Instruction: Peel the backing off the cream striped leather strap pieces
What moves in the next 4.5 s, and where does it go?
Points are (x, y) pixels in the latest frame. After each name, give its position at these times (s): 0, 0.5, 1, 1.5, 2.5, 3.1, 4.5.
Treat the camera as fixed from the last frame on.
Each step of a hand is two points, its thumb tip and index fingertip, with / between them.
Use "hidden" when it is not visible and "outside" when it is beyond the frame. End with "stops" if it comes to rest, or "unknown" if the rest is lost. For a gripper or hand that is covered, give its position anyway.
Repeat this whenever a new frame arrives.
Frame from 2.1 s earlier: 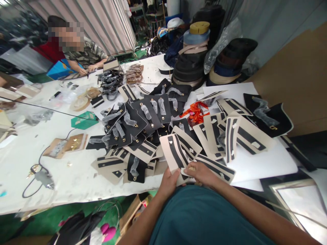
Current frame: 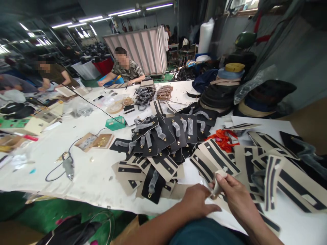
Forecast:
cream striped leather piece: (161, 133) (161, 133) (164, 131) (207, 176) (213, 180) (195, 177) (213, 169)
left hand: (221, 209)/(214, 197) (162, 144)/(166, 134) (162, 133)/(165, 131) (201, 157)/(196, 160) (208, 167)/(204, 166) (197, 185)/(189, 178) (228, 193)/(227, 189)
right hand: (216, 175)/(214, 184) (204, 174)/(206, 185) (208, 172)/(210, 185) (217, 166)/(218, 176) (223, 206)/(227, 217) (220, 196)/(224, 208) (228, 197)/(226, 203)

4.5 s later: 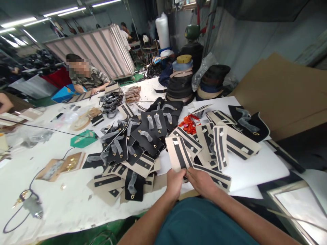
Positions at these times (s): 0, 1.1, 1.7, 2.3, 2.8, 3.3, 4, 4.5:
cream striped leather piece: (179, 154) (186, 145) stops
cream striped leather piece: (141, 164) (140, 164) (148, 169) (159, 152) (161, 156) (171, 174) (173, 175) (176, 178)
left hand: (186, 170)/(186, 167) (144, 167)/(142, 168) (154, 173)/(152, 171) (173, 168)/(169, 162) (172, 162)/(167, 159) (169, 177)/(165, 175) (171, 163)/(171, 163) (172, 164)/(175, 163)
right hand: (187, 174)/(188, 179) (170, 174)/(173, 179) (164, 172)/(169, 178) (175, 167)/(182, 176) (182, 179)/(186, 186) (180, 169)/(185, 177) (178, 166)/(184, 174) (177, 162)/(181, 168)

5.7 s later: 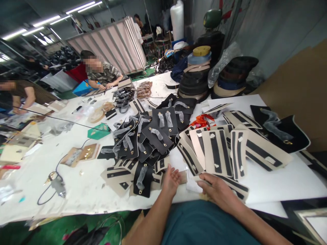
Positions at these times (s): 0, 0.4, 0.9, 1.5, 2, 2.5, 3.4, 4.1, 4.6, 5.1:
cream striped leather piece: (161, 165) (160, 167) (170, 165) (185, 163) (186, 163) (192, 168) (175, 173) (175, 188) (174, 184) (186, 184)
left hand: (170, 164)/(175, 169) (166, 167)/(166, 167) (168, 181)/(168, 178) (179, 178)/(180, 175) (179, 172)/(181, 173) (183, 173)/(183, 174) (167, 172)/(167, 164) (181, 188)/(182, 182) (179, 175)/(180, 175) (187, 175)/(189, 169)
right hand: (198, 181)/(200, 188) (184, 193)/(185, 198) (177, 182)/(179, 187) (181, 178)/(184, 184) (183, 176)/(185, 182) (183, 176)/(185, 181) (188, 179)/(192, 185) (193, 180)/(197, 186) (187, 175)/(192, 181) (192, 172)/(193, 177)

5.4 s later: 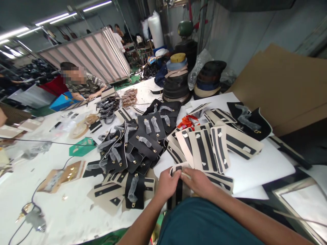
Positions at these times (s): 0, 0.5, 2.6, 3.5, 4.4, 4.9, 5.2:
cream striped leather piece: (179, 184) (190, 151) hidden (194, 110) stops
cream striped leather piece: hidden hidden (185, 197) (163, 188) (176, 173) (222, 130) (199, 142)
left hand: (179, 170)/(182, 173) (181, 136)/(181, 137) (195, 203)/(191, 177) (164, 175)/(169, 164) (176, 151)/(176, 150) (201, 114)/(203, 114) (194, 121)/(194, 123)
right hand: (182, 175)/(182, 178) (183, 189)/(185, 194) unknown

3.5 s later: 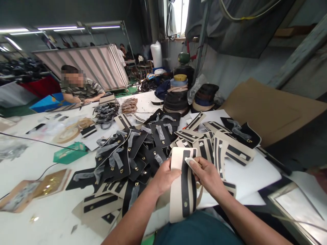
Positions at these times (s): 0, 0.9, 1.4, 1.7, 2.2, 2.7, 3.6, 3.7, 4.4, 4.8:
cream striped leather piece: (183, 184) (191, 171) (227, 133) (207, 144) (195, 155) (195, 152) (196, 147) (195, 148) (219, 121) hidden
left hand: (184, 170)/(185, 161) (188, 152)/(186, 152) (210, 120)/(210, 121) (201, 127)/(200, 129) (191, 154)/(186, 154) (199, 165)/(201, 170) (204, 162)/(202, 158) (204, 162)/(203, 158) (222, 126)/(217, 125) (172, 159)/(171, 153)
right hand: (190, 161)/(193, 170) (198, 173)/(200, 183) (208, 180)/(211, 191) (216, 158)/(216, 167) (205, 157)/(206, 163) (209, 161)/(212, 169) (206, 166)/(212, 174) (206, 166)/(211, 173) (211, 160)/(207, 163) (200, 168)/(201, 176)

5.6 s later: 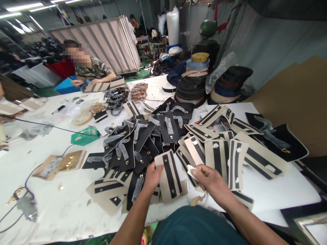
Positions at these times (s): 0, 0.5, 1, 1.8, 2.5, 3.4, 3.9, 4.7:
cream striped leather piece: (169, 176) (185, 184) (188, 183) (185, 168) (184, 159) (223, 129) (253, 149) (253, 149)
cream striped leather piece with black reverse: (169, 127) (169, 127) (169, 127) (169, 127) (169, 127) (169, 127) (170, 126) (184, 165)
left hand: (163, 165)/(164, 162) (183, 170)/(185, 168) (188, 166)/(188, 168) unknown
right hand: (192, 169)/(197, 180) (190, 169)/(195, 177) (191, 176)/(194, 184) (193, 183)/(199, 193) (191, 182)/(196, 190) (200, 186)/(196, 188) (207, 177)/(209, 189) (193, 163)/(198, 171)

